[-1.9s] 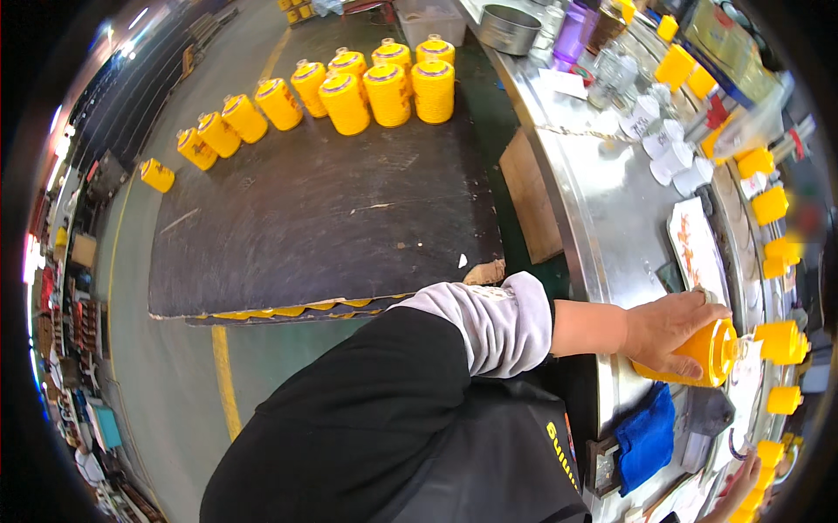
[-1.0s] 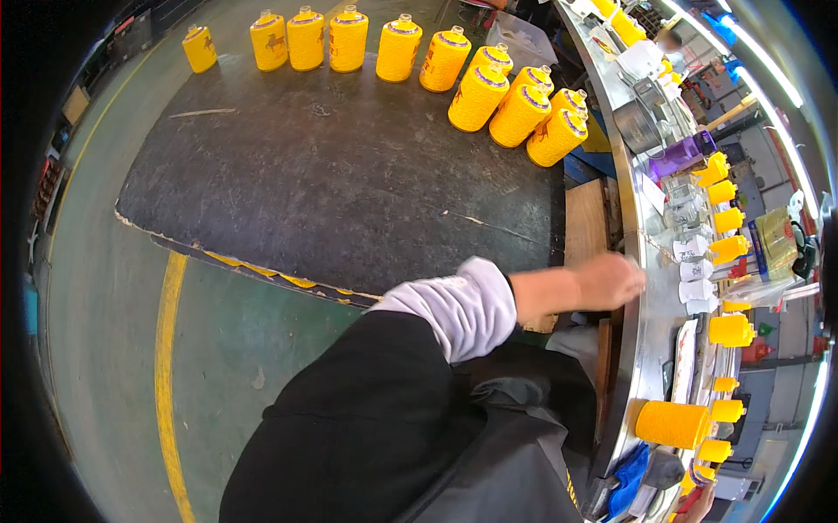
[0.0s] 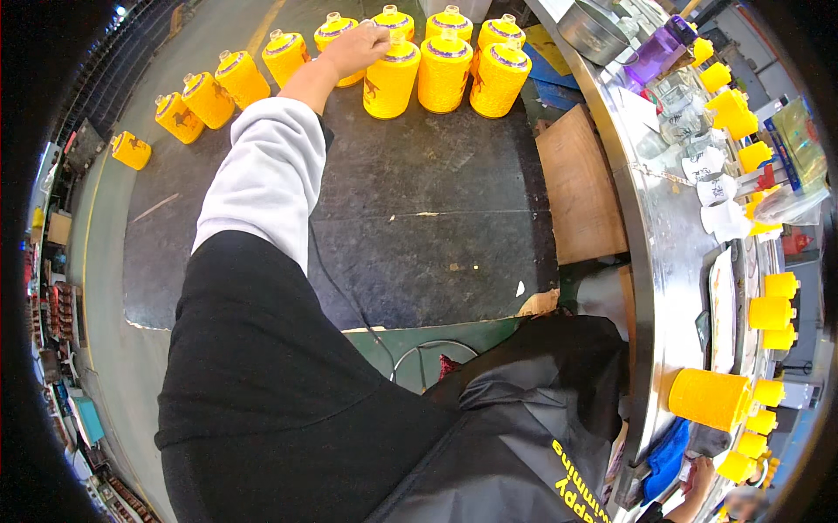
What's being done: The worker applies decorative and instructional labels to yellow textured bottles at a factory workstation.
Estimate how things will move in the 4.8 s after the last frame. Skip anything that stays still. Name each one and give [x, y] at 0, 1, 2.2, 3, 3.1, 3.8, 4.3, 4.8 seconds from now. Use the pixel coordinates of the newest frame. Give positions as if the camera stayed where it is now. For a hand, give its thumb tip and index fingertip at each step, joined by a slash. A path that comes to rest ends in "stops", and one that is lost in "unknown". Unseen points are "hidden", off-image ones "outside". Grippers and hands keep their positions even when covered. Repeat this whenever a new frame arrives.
yellow bottle with horse decal: [390, 80] [395, 109] [571, 419] [566, 413] [565, 412] [570, 418] [563, 414] [563, 414]
red scraper: hidden hidden [622, 439] [615, 439] [591, 460] [622, 438] [617, 448] [619, 447]
left hand: [392, 49]/[384, 38] [377, 44]/[363, 46] [637, 368]/[621, 368] [632, 365]/[612, 369] stops
right hand: [701, 458]/[697, 462] [697, 463]/[697, 465] [611, 444]/[603, 431] [617, 447]/[630, 439] [592, 469]/[596, 463] [609, 448]/[619, 428] [600, 460]/[603, 442] [618, 456]/[631, 441]

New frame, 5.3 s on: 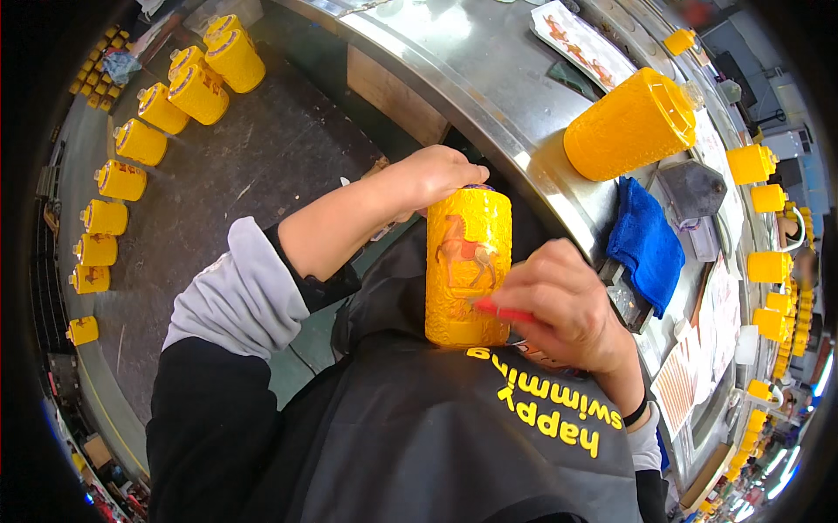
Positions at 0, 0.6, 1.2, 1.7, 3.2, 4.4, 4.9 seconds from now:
red scraper: [505, 312] [499, 295] [525, 252] [527, 267] [535, 265] [545, 277] [548, 270]
right hand: [508, 317]/[500, 301] [509, 306]/[500, 291] [515, 268]/[476, 251] [513, 279]/[483, 262] [512, 275]/[528, 220] [544, 269]/[548, 245] [537, 264]/[546, 242]

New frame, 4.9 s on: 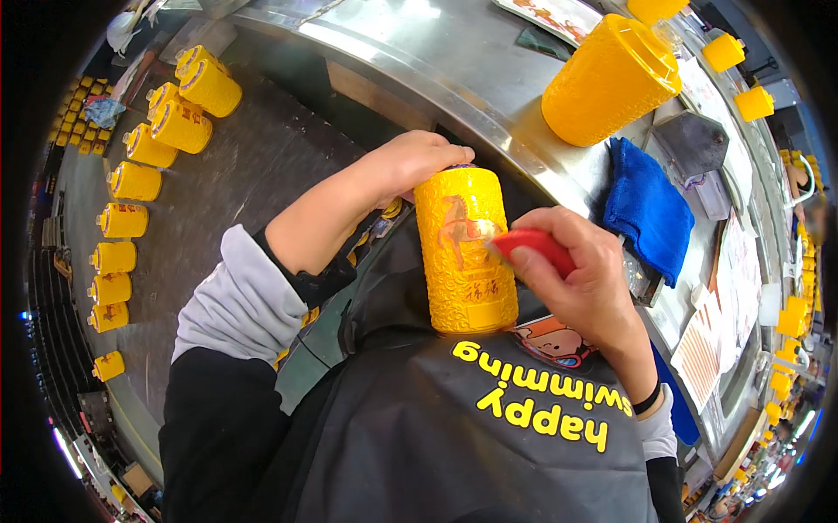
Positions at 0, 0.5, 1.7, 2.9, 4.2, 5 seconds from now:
red scraper: [534, 251] [497, 271] [536, 279] [531, 282] [555, 251] [529, 241]
left hand: [474, 154]/[460, 173] [484, 155]/[468, 174] [485, 152]/[473, 169] [480, 157]/[470, 173] [474, 149]/[467, 167] [494, 150]/[482, 165]
right hand: [522, 245]/[528, 221] [494, 269]/[493, 247] [524, 309]/[489, 278] [524, 286]/[525, 265] [543, 255]/[547, 234] [519, 241]/[526, 224]

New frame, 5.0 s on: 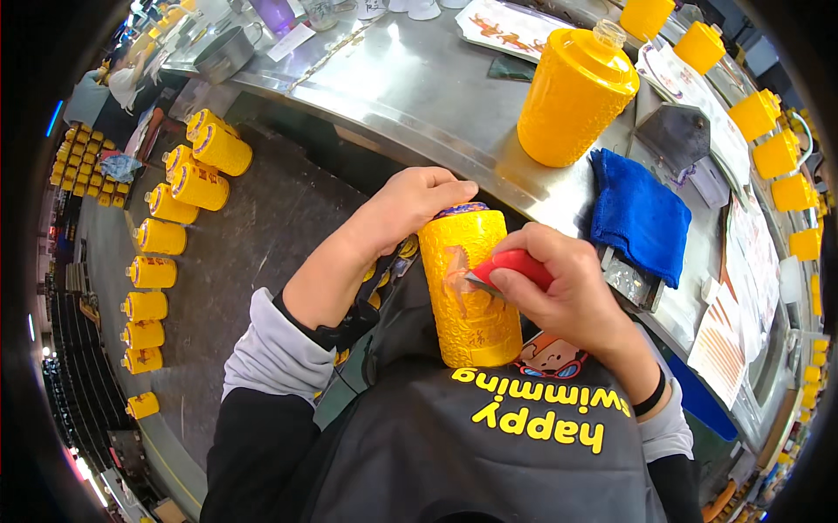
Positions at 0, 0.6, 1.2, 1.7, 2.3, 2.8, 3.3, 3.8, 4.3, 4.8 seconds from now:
plain yellow textured bottle: [576, 97] [576, 97] [576, 97] [576, 97] [574, 108] [563, 117] [564, 115] [565, 111] [576, 103] [573, 105]
yellow bottle with horse decal: [470, 288] [276, 228] [181, 231] [191, 189] stops
red scraper: [509, 272] [504, 248] [484, 224] [552, 206] hidden hidden [729, 194] hidden hidden hidden
curved purple decal strip: hidden hidden hidden hidden hidden [669, 188] [669, 188] [669, 188] [660, 190] [715, 203]
left hand: [475, 189]/[468, 204] [223, 211]/[233, 212] [164, 215]/[162, 226] [166, 153]/[162, 148] [612, 76]/[601, 59] [599, 94]/[580, 72] [597, 80]/[568, 66] [593, 74]/[573, 60] [607, 73]/[598, 57] [600, 70]/[593, 55]
right hand: [500, 273]/[505, 256] [482, 232]/[497, 217] [468, 211]/[476, 199] [557, 198]/[532, 178] [724, 256]/[729, 224] [705, 150]/[691, 138] [712, 196]/[710, 187] [680, 214]/[683, 191] [678, 181]/[680, 181] [736, 194]/[737, 203]

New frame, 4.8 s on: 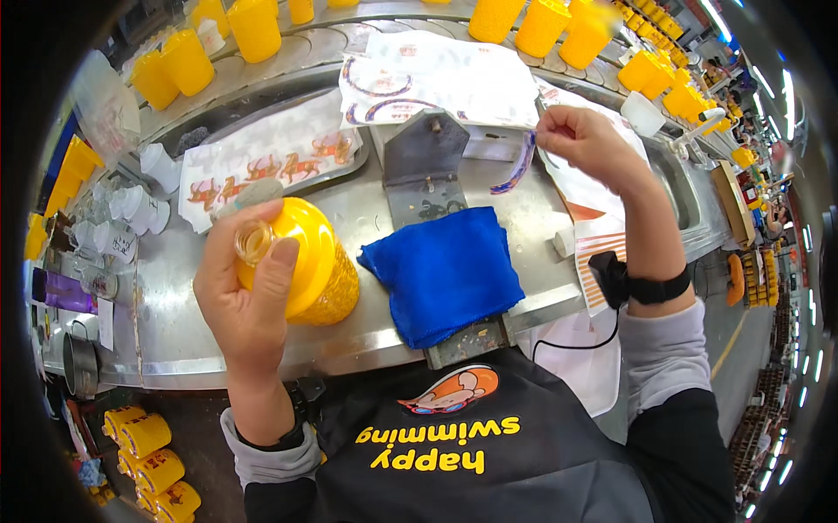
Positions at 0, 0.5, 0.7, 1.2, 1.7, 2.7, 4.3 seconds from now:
plain yellow textured bottle: [304, 265] [307, 270] [316, 265] [315, 273] [296, 281] [292, 294] [301, 284]
red scraper: hidden hidden hidden hidden [471, 169] [323, 257] [352, 266]
curved purple decal strip: [520, 167] [458, 83] [471, 88] [430, 100] [383, 163] [255, 229] [308, 299]
left hand: [286, 239]/[274, 211] [302, 255]/[281, 223] [314, 253]/[288, 218] [306, 242]/[277, 206] [285, 253]/[264, 207] [247, 267]/[225, 201] [264, 315]/[239, 293]
right hand: [536, 141]/[545, 144] [478, 82]/[480, 77] [492, 83]/[493, 81] [456, 72]/[456, 74] [408, 135]/[405, 132] [272, 199]/[274, 201] [313, 313]/[294, 221]

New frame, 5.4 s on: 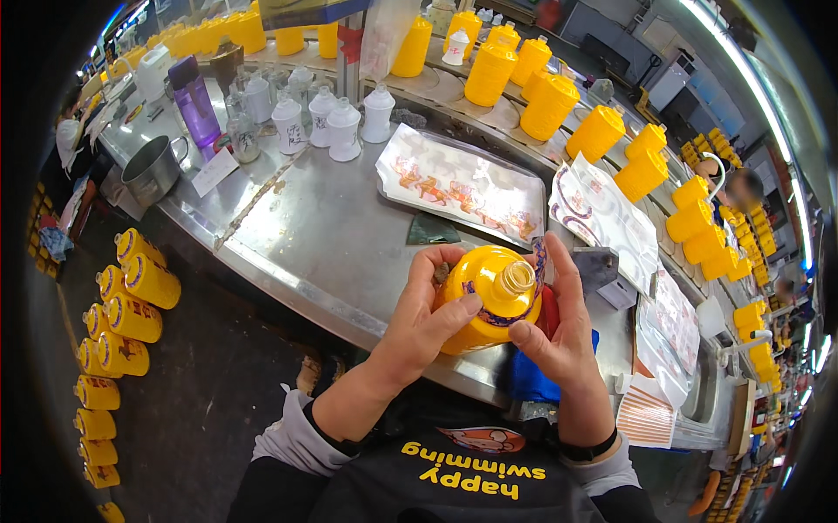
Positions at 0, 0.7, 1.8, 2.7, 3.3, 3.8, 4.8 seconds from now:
left hand: [476, 300]/[464, 253] [480, 298]/[466, 254] [466, 283]/[465, 252] [477, 310]/[452, 261] [480, 357]/[472, 335] [480, 345]/[463, 314] [460, 318]/[442, 288]

